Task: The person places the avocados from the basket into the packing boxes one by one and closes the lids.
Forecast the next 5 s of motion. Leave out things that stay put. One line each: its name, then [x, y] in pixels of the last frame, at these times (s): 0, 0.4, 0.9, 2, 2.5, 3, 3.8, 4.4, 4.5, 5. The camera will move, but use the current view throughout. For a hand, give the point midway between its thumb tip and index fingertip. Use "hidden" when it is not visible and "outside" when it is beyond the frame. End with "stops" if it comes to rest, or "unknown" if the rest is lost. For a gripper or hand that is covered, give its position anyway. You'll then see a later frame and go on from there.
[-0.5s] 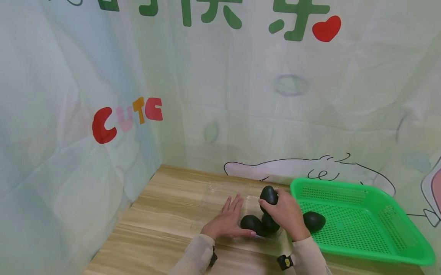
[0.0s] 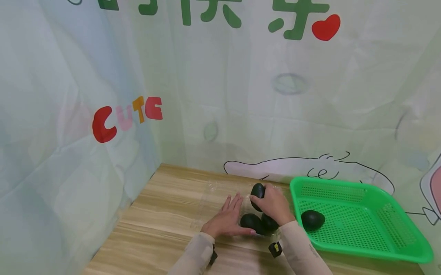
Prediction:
dark green avocado: [258, 195] [255, 197] [252, 198] [252, 203] stops
right hand: [250, 191] [246, 194] [244, 199] [256, 199] [281, 192] [299, 203] [298, 218] [296, 216] [297, 216] [298, 211]

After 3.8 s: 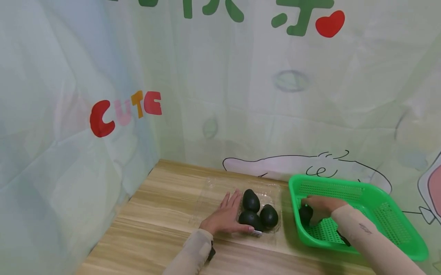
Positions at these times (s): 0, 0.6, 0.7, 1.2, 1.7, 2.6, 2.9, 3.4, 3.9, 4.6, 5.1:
dark green avocado: [307, 215] [308, 214] [308, 214] [308, 212] [310, 208] [306, 193] [296, 194] [277, 192] [268, 190] [265, 188] [264, 189]
right hand: [296, 216] [295, 214] [296, 214] [297, 209] [296, 206] [295, 193] [285, 193] [268, 191] [261, 189] [258, 185] [256, 190]

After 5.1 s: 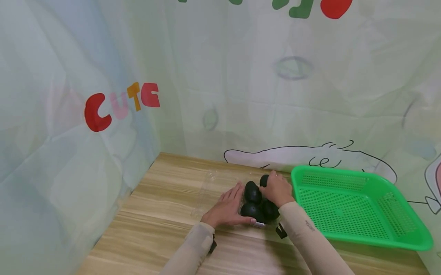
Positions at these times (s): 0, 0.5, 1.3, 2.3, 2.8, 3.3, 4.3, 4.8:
dark green avocado: [265, 182] [263, 185] [264, 185] [273, 193] stops
clear plastic clamshell box: [245, 200] [245, 200] [245, 200] [244, 199] [243, 199] [243, 199] [245, 199] [261, 198]
right hand: [257, 182] [258, 186] [259, 185] [262, 180] [263, 183] [263, 183] [265, 182] [264, 170]

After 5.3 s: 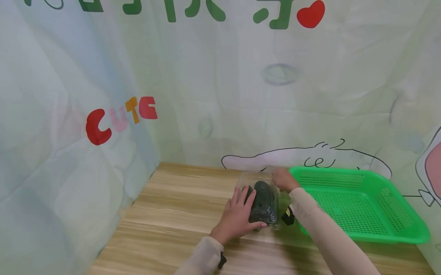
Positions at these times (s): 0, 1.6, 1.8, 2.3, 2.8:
left hand: [252, 205] [247, 199] [242, 196] stops
right hand: [265, 177] [265, 194] [266, 204] [262, 225] [263, 225]

